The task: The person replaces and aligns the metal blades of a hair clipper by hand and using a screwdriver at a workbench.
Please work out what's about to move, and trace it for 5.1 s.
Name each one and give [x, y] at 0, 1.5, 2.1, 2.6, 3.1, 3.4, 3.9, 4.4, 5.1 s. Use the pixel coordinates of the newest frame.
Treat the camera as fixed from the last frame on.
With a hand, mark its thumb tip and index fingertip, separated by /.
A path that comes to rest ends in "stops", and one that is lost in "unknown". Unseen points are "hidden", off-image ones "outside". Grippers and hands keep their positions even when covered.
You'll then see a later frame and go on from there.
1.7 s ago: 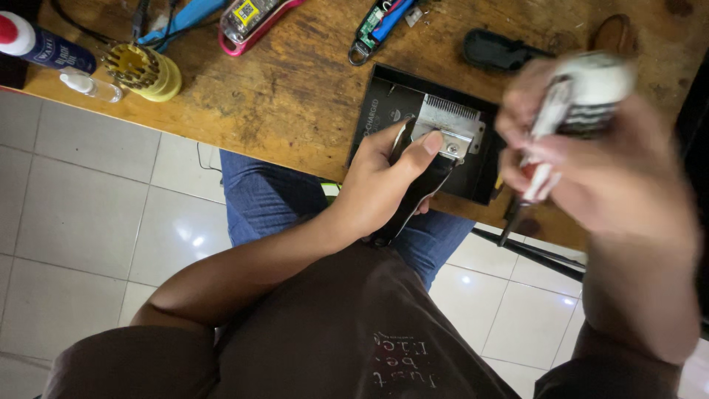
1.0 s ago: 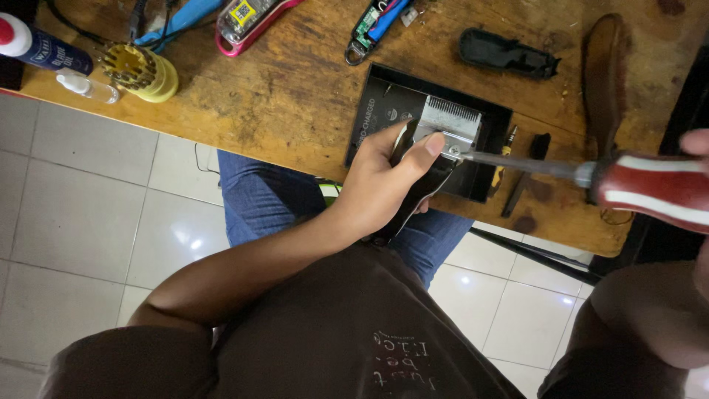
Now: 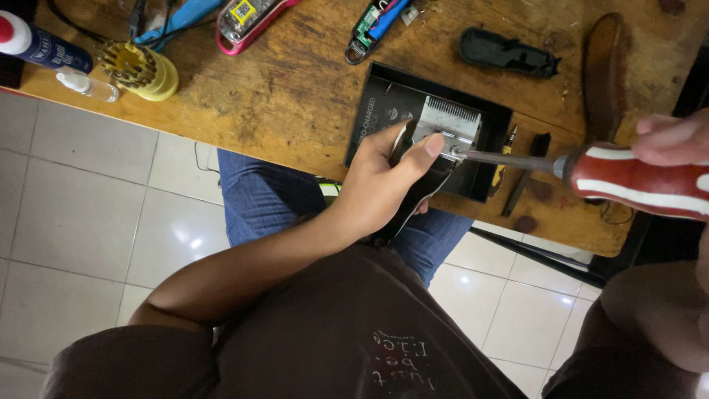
American flag screwdriver: [615, 177] [626, 170] [611, 208] [607, 201] [611, 196] [622, 206] [629, 183] [664, 195] [669, 210]
small silver screw: [455, 152] [462, 155] [459, 156] [457, 156] [459, 162] [463, 163] [460, 158] [471, 163] [471, 169]
left hand: [440, 139]/[445, 155] [444, 143]/[449, 157] [444, 145]/[447, 158] [440, 147]/[444, 157] [443, 153]/[448, 157] [448, 154]/[453, 154] [444, 148]/[450, 150] [444, 142]/[449, 152] [439, 145]/[446, 154]
right hand: [690, 199]/[652, 177] [708, 209]/[642, 167] [683, 223]/[631, 188] [668, 216]/[630, 182] [664, 199]/[634, 172] [668, 209]/[638, 191] [667, 216]/[620, 154] [672, 264]/[649, 139] [663, 232]/[682, 128]

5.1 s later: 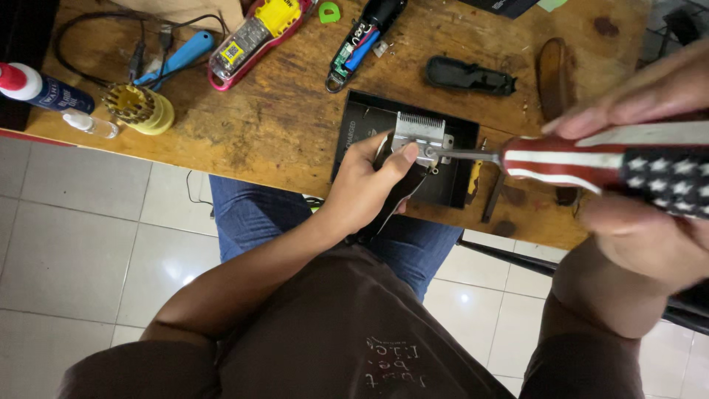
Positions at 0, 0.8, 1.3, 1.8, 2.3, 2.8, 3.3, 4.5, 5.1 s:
black hair clipper: [397, 181] [402, 184] [405, 184] [406, 186] [408, 190] [403, 187] [402, 183] [399, 180] [392, 170]
American flag screwdriver: [582, 165] [593, 162] [598, 159] [598, 164] [607, 193] [598, 207] [582, 197] [570, 205] [569, 188]
silver toothed clipper blade: [419, 137] [425, 142] [428, 143] [429, 147] [435, 154] [428, 151] [426, 147] [426, 143] [415, 131]
small silver screw: [431, 152] [434, 158] [436, 159] [438, 162] [444, 172] [438, 168] [434, 165] [432, 160] [424, 147]
left hand: [415, 148]/[423, 158] [420, 153]/[429, 156] [425, 154]/[432, 165] [424, 157]/[435, 161] [431, 170]/[437, 163] [424, 162]/[430, 158] [422, 160]/[427, 161] [421, 159]/[425, 157] [415, 142]/[421, 148]
right hand: [580, 182]/[581, 102] [695, 159]/[599, 124] outside/[621, 128] outside/[621, 142] [695, 251]/[628, 181] [697, 268]/[636, 189] [621, 261]/[602, 196] [662, 240]/[629, 174] [565, 246]/[578, 179]

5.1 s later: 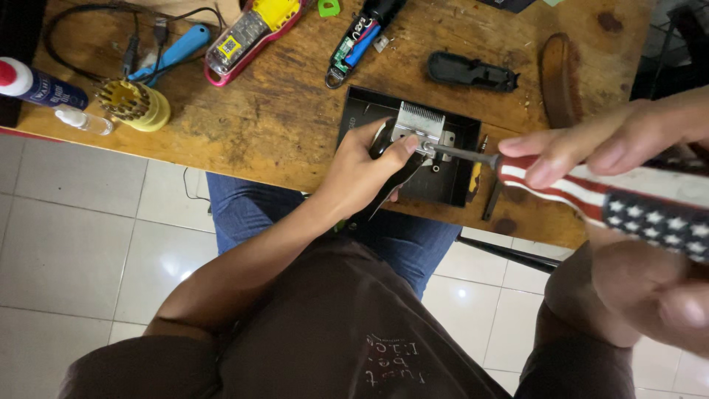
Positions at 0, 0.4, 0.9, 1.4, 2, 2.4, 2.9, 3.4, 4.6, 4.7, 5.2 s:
black hair clipper: [394, 168] [397, 171] [398, 170] [410, 176] [389, 140] [385, 137] [370, 150] [369, 161] [377, 164] [380, 166] [394, 167]
American flag screwdriver: [576, 190] [581, 188] [583, 200] [576, 192] [540, 89] [438, 106] [529, 107] [531, 122] [550, 127] stops
silver toothed clipper blade: [418, 129] [423, 132] [426, 132] [443, 138] [404, 88] [401, 85] [381, 99] [380, 108] [392, 120] [396, 122] [413, 126]
left hand: [418, 140]/[424, 146] [420, 145]/[424, 148] [422, 144]/[424, 150] [435, 154]/[443, 146] [397, 90]/[409, 116] [395, 87]/[403, 118] [376, 104]/[391, 133] [370, 118]/[390, 146] [385, 128]/[398, 144] [389, 132]/[400, 145] [408, 134]/[422, 135]
right hand: [570, 249]/[585, 181] [567, 226]/[563, 160] [619, 258]/[592, 168] [511, 210]/[509, 165] [526, 91]/[611, 48] [424, 119]/[433, 79] [521, 99]/[524, 93] [516, 132]/[536, 109] [401, 264]/[391, 257] [430, 248]/[421, 246] [457, 134]/[465, 96]

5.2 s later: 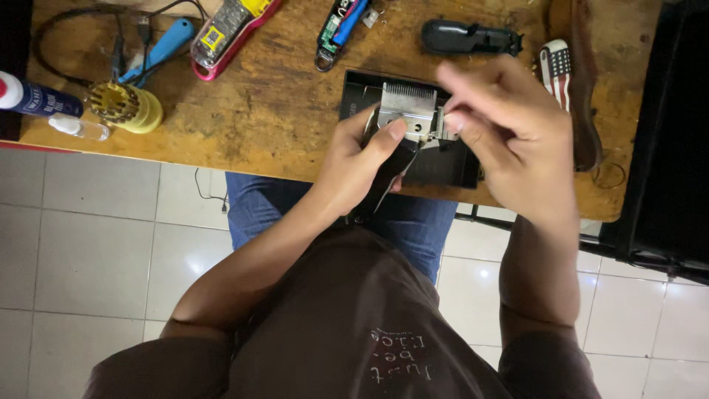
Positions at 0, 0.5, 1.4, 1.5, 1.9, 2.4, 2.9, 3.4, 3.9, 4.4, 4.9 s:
black hair clipper: [390, 155] [394, 142] [390, 141] [391, 143] [388, 140] [395, 134] [395, 137] [392, 141] stops
silver toothed clipper blade: [407, 111] [410, 102] [409, 109] [411, 111] [416, 112] [423, 107] [420, 120] [416, 124] stops
left hand: [402, 120]/[418, 119] [403, 109]/[415, 110] [392, 110]/[409, 114] [392, 113]/[407, 111] [402, 123]/[409, 119] [427, 147]/[420, 111] [423, 150]/[418, 118] [419, 137]/[418, 120] stops
right hand: [452, 116]/[456, 76] [425, 118]/[421, 88] [481, 72]/[462, 63] [472, 78]/[451, 69] [432, 106]/[428, 100] [443, 104]/[436, 94] [434, 112]/[436, 97] [429, 111]/[429, 96] stops

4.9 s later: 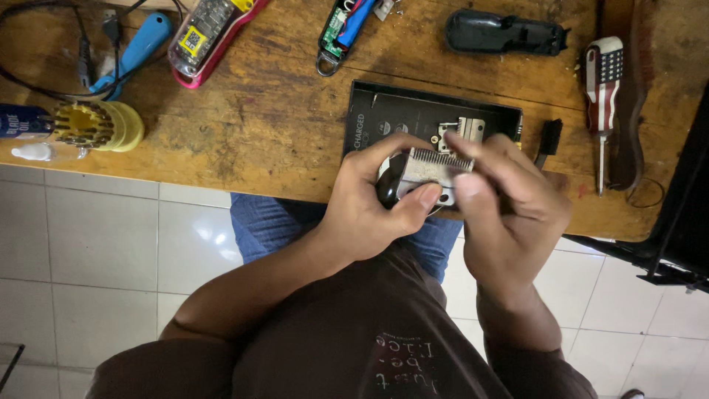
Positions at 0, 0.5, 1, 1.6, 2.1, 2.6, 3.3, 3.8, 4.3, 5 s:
black hair clipper: [405, 193] [404, 191] [404, 187] [396, 182] [398, 185] [401, 187] [403, 188] [403, 188] [399, 185] [409, 190]
silver toothed clipper blade: [435, 176] [432, 175] [428, 166] [417, 154] [426, 161] [430, 164] [431, 166] [429, 164] [423, 151] [426, 152]
small silver screw: hidden hidden [494, 186] [463, 190] [436, 192] [439, 192] [443, 192] [440, 193] [433, 175] [437, 176]
left hand: [436, 192]/[438, 163] [433, 192]/[434, 167] [434, 180]/[432, 160] [421, 164]/[421, 151] [431, 180]/[428, 156] [434, 183]/[430, 157] [435, 185]/[434, 162] [433, 184]/[432, 164] [427, 167]/[433, 158] [430, 164]/[437, 159]
right hand: [456, 176]/[459, 147] [518, 167]/[533, 155] [502, 181]/[506, 168] [453, 193]/[473, 177] [434, 201]/[449, 182] [457, 198]/[490, 181] [447, 194]/[469, 191] [450, 194]/[468, 192] [562, 153]/[562, 156] [595, 165]/[616, 153]

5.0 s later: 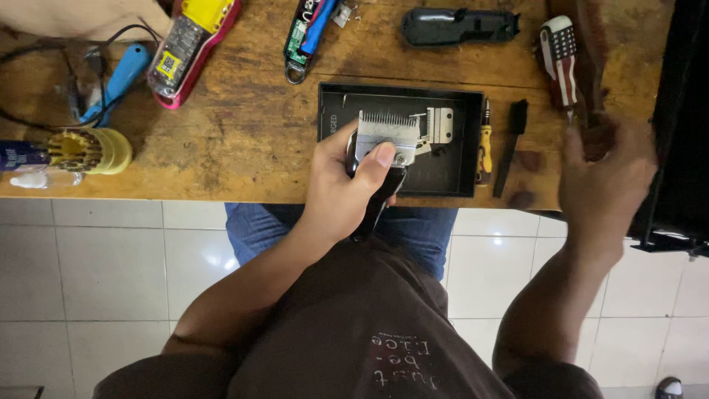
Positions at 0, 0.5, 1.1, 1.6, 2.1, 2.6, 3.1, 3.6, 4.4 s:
American flag screwdriver: [564, 80] [548, 76] [611, 192] [519, 181] [500, 184] [565, 172] hidden hidden hidden
silver toothed clipper blade: [387, 137] [386, 134] [396, 136] [394, 135] [396, 135] [398, 131] [404, 134] [395, 121] [397, 113]
small silver screw: [400, 158] [400, 155] [408, 157] [396, 163] [398, 164] [414, 152] [398, 170] [375, 176] [388, 157]
left hand: [390, 147]/[400, 144] [390, 142]/[400, 137] [400, 147]/[406, 148] [395, 149]/[405, 144] [399, 151]/[406, 149] [402, 149]/[408, 147] [404, 149]/[411, 147] [398, 133]/[405, 133] [396, 127]/[404, 129]
right hand: [564, 133]/[581, 119] [544, 94]/[572, 57] [639, 180]/[631, 152] [641, 172]/[598, 124] [593, 193]/[580, 129] [627, 148]/[556, 161] [663, 208]/[543, 154] [676, 271]/[560, 133] [603, 210]/[563, 154]

